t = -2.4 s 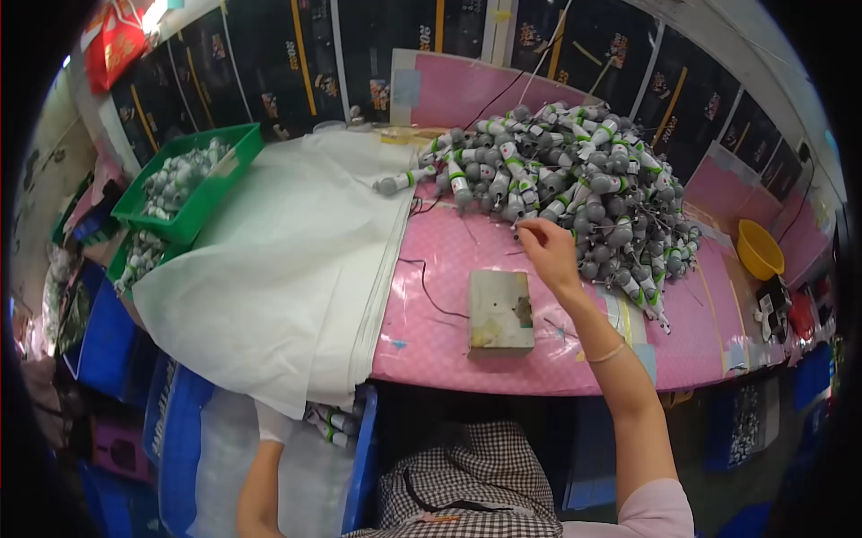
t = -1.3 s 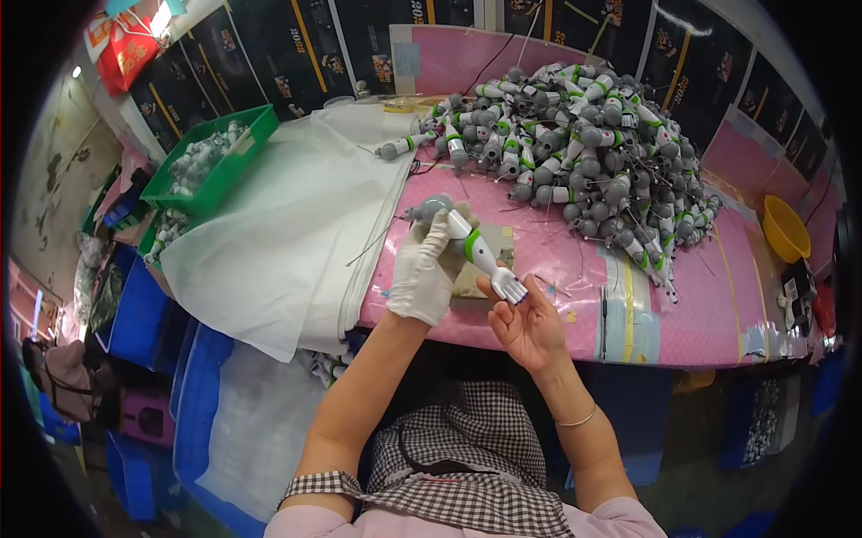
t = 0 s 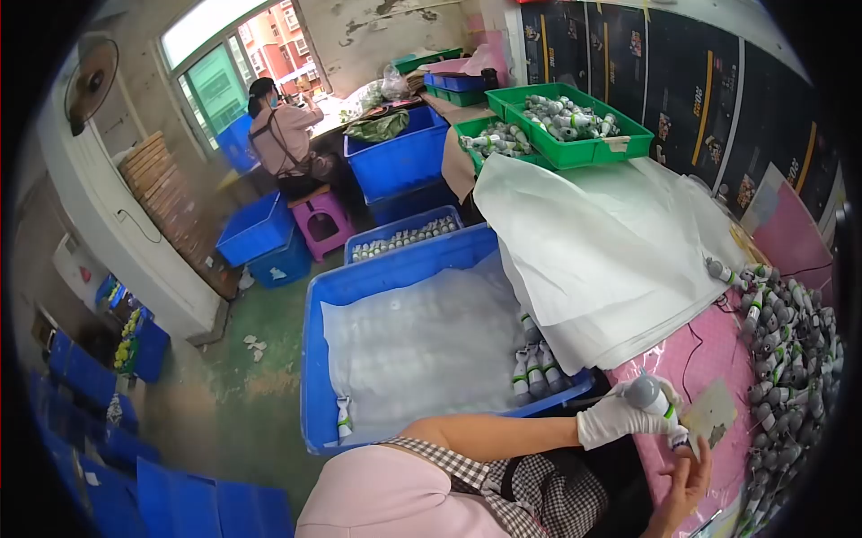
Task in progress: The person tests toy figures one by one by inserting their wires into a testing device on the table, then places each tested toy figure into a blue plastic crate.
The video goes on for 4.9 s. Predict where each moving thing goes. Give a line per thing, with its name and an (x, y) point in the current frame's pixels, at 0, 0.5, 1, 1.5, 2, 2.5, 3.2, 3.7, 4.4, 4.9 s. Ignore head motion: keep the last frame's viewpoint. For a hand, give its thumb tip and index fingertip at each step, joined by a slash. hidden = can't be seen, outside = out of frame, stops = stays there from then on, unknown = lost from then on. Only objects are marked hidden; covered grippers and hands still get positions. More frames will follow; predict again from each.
white, green and gray toy figure: (657, 408) (637, 430) (645, 441) stops
thin cotton swab: (705, 478) (705, 478) (676, 473) (652, 454) (651, 454) (650, 455) (658, 452) (640, 450) (660, 460) (654, 464)
left hand: (673, 428)/(673, 406) (643, 442)/(640, 419) (646, 451)/(643, 428) (640, 455)/(640, 431) (644, 455)/(643, 431) (642, 455)/(641, 429) (645, 454)/(644, 431) (643, 455)/(649, 431) (645, 459)/(647, 432) (651, 456)/(653, 431)
right hand: (680, 457)/(687, 437) (713, 498)/(723, 493) (688, 479)/(689, 476) (657, 464)/(663, 456) (656, 463)/(662, 456) (653, 462)/(660, 456) (657, 464)/(664, 457) (642, 461)/(651, 454) (661, 470)/(668, 464) (656, 475)/(661, 470)

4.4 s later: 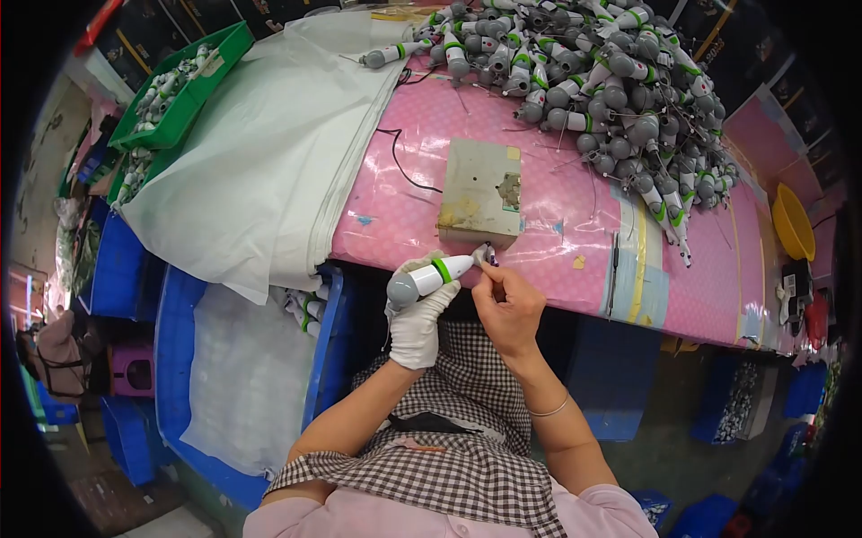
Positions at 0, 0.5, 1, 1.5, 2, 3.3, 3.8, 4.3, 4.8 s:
white, green and gray toy figure: (436, 273) (436, 273) (370, 240) (460, 300) (496, 296) (483, 244) (231, 358) hidden hidden
thin cotton swab: (481, 262) (479, 273) (554, 204) hidden hidden hidden hidden hidden (566, 217)
left hand: (454, 286)/(427, 262) (452, 282)/(428, 259) (316, 202)/(378, 179) (421, 247)/(482, 255) (517, 293)/(510, 290) (496, 233)/(507, 232) (254, 351)/(246, 343) (263, 297)/(268, 281) (189, 316)/(175, 301)
right hand: (486, 276)/(486, 265) (487, 286)/(486, 278) (567, 208)/(568, 202) (552, 203)/(540, 184) (541, 204)/(537, 206) (524, 200)/(535, 208) (554, 194)/(548, 183) (575, 216)/(569, 214) (637, 88)/(639, 68)

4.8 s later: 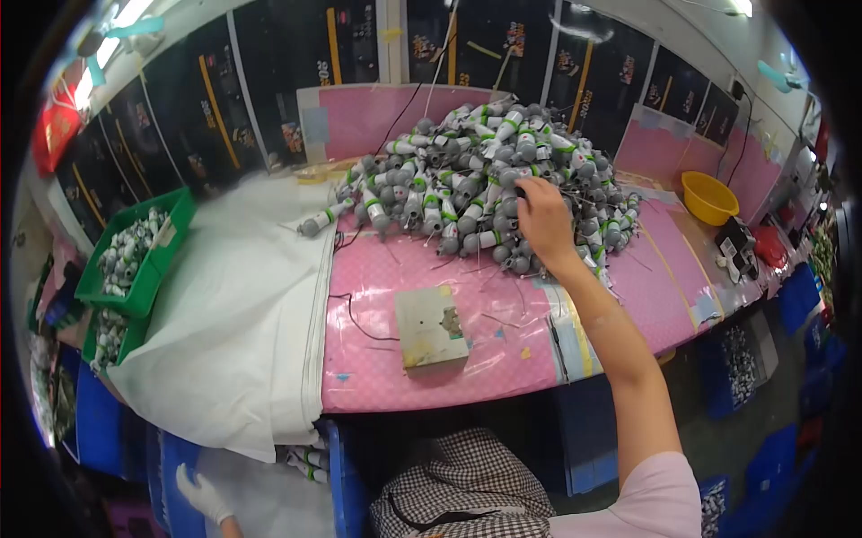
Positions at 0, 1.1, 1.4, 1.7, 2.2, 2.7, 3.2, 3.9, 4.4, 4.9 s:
white, green and gray toy figure: (523, 179) (383, 342) (375, 364) (424, 410) (465, 421) (445, 373) (444, 370) (279, 520) (311, 494) (306, 492)
white, green and gray toy figure: hidden hidden hidden hidden hidden hidden hidden hidden (476, 232) (507, 192)
left hand: (196, 478)/(180, 464) (354, 321)/(355, 309) (331, 341)/(370, 323) (380, 375)/(433, 368) (488, 416)/(475, 409) (446, 350)/(454, 347) (445, 347)/(454, 346) (285, 519)/(271, 508) (325, 497)/(327, 490) (293, 498)/(288, 491)
right hand: (524, 198)/(520, 181) (450, 367)/(415, 349) (421, 421)/(409, 394) (469, 324)/(448, 328) (485, 330)/(472, 332) (466, 322)/(472, 333) (465, 324)/(467, 336) (482, 244)/(482, 233) (486, 239)/(480, 220) (506, 198)/(505, 175)

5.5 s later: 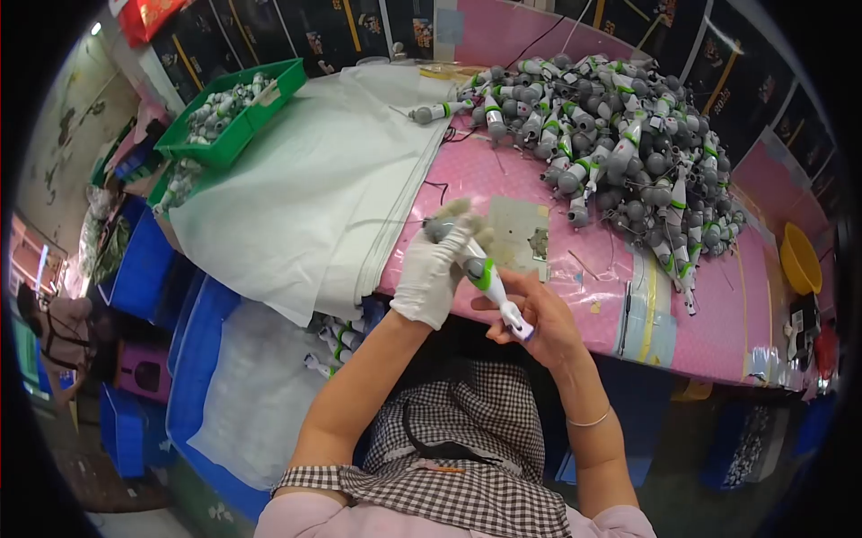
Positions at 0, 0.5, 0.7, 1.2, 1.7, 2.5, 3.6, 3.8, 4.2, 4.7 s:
white, green and gray toy figure: (477, 266) (475, 250) (461, 272) (500, 344) (489, 313) (498, 312) (497, 312) (499, 311) (498, 302) (501, 302)
thin cotton swab: (583, 265) (583, 265) (583, 265) (583, 265) (578, 257) (510, 299) (508, 302) (514, 288) (504, 304) (510, 320)
left hand: (471, 225)/(474, 211) (441, 219)/(473, 207) (428, 229)/(479, 230) (480, 297)/(519, 316) (464, 277)/(507, 282) (478, 278)/(511, 302) (477, 276)/(508, 301) (480, 276)/(513, 298) (479, 268)/(514, 285) (478, 262)/(512, 281)
right hand: (524, 270)/(485, 279) (484, 329)/(482, 303) (491, 342)/(481, 318) (591, 263)/(578, 251) (588, 264)/(595, 258) (528, 307)/(523, 298) (531, 309)/(521, 297) (535, 307)/(530, 289) (526, 317)/(516, 305) (532, 333)/(521, 317)

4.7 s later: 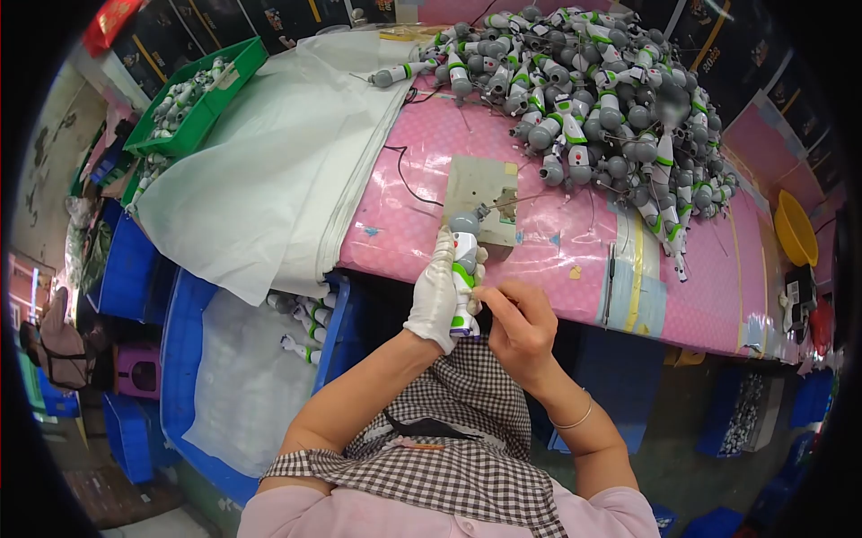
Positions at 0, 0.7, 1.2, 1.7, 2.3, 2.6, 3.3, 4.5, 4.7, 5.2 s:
white, green and gray toy figure: (465, 272) (464, 268) (464, 269) (465, 271) (439, 274) (463, 291) (493, 308) (480, 266) (473, 276) (480, 303)
thin cotton swab: (473, 292) (469, 269) (468, 270) (472, 277) (562, 225) (586, 235) hidden hidden (571, 228) (507, 286)
left hand: (435, 229)/(476, 248) (437, 233)/(473, 248) (441, 232)/(478, 251) (439, 232)/(475, 249) (427, 246)/(465, 230) (438, 258)/(476, 261) (515, 295)/(511, 303) (489, 247)/(494, 248) (474, 293)/(459, 253) (471, 332)/(476, 326)
right hand: (500, 304)/(484, 288) (494, 285)/(481, 269) (492, 281)/(482, 269) (496, 288)/(486, 276) (575, 222)/(575, 212) (544, 245)/(532, 229) (539, 221)/(534, 219) (540, 202)/(535, 213) (571, 227)/(582, 219) (514, 296)/(514, 291)

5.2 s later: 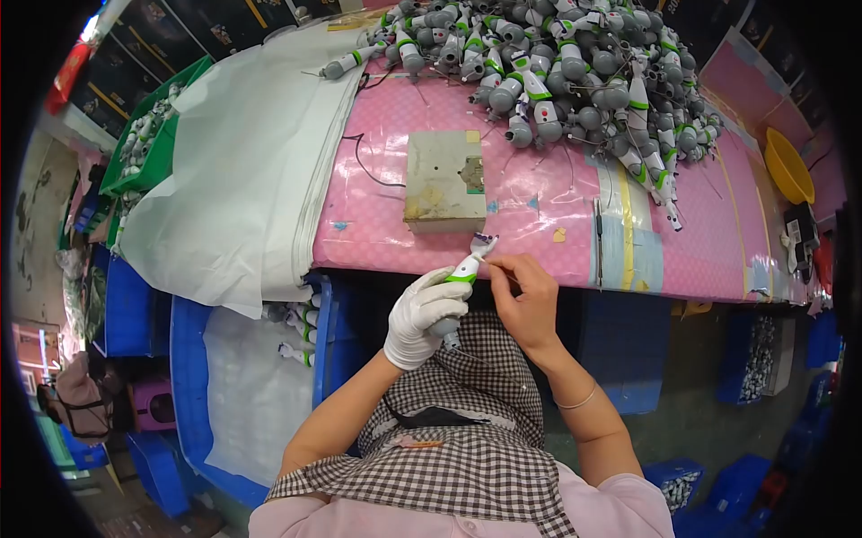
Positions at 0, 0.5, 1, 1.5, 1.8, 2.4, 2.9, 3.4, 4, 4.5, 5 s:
white, green and gray toy figure: (459, 282) (455, 284) (455, 293) (226, 382) (216, 378) (267, 358) (230, 392) (297, 381) (303, 365) hidden hidden
thin cotton swab: (483, 261) (476, 272) (477, 273) (417, 317) (380, 344) (312, 391) hidden hidden (563, 193) stops
left hand: (456, 314)/(459, 307) (452, 316)/(456, 308) (458, 322)/(458, 309) (189, 380)/(210, 355) (208, 369)/(200, 334) (255, 328)/(243, 326) (207, 369)/(222, 364) (310, 390)/(313, 377) (318, 385)/(313, 370) (392, 202)/(390, 178) (540, 118)/(540, 117)
right hand: (495, 269)/(493, 264) (482, 276)/(483, 273) (483, 276)/(483, 274) (528, 186)/(530, 176) (543, 197)/(543, 187) (321, 387)/(309, 385) (483, 227)/(476, 215) (553, 190)/(556, 176) (626, 249)/(632, 179) unknown

